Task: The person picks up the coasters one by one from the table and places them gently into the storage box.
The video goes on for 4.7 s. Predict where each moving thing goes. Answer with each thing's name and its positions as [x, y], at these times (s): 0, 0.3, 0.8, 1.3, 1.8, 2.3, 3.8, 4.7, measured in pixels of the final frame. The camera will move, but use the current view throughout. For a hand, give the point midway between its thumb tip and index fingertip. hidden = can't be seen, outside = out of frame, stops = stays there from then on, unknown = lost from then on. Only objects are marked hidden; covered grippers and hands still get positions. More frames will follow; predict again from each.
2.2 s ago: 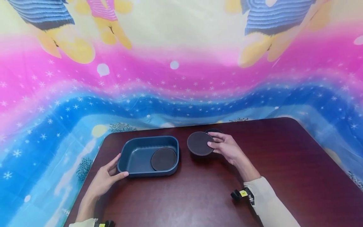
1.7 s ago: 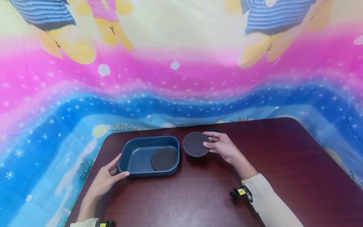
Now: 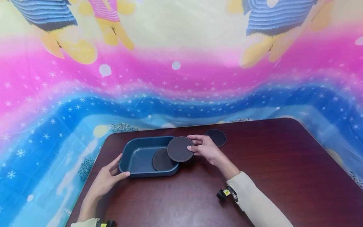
round dark brown coaster: [181, 149] [178, 149] [176, 150] [172, 151] [169, 152] [167, 152] [165, 155] [165, 160]
right hand: [189, 142] [186, 142] [183, 143] [179, 143] [176, 144] [174, 145] [170, 148] [171, 143]

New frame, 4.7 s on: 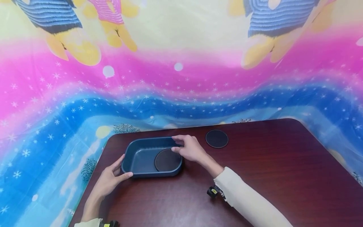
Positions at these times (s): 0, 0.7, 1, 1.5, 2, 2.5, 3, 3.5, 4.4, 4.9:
round dark brown coaster: [217, 139] [217, 139] [217, 139] [217, 139] [216, 139] [216, 139] [219, 140] [221, 141] stops
right hand: [173, 143] [196, 136] [208, 133] [218, 132] [219, 137] [220, 135] [224, 134] [228, 134] [234, 137] [233, 137]

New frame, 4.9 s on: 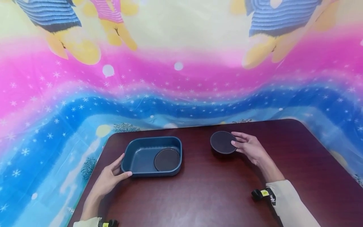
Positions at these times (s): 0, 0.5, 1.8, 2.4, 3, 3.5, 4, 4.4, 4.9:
round dark brown coaster: [223, 143] [222, 143] [213, 145] [205, 146] [198, 148] [194, 149] [189, 149] [184, 150] [177, 151]
right hand: [234, 137] [232, 137] [223, 139] [215, 140] [208, 141] [204, 142] [199, 142] [193, 143] [187, 144]

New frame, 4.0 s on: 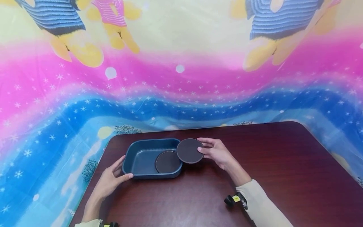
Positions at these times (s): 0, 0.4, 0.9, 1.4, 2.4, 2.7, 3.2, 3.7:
round dark brown coaster: [190, 151] [185, 152] [178, 153] [174, 154] [170, 157] stops
right hand: [200, 144] [194, 145] [188, 146] [183, 147] [177, 149] [175, 148] stops

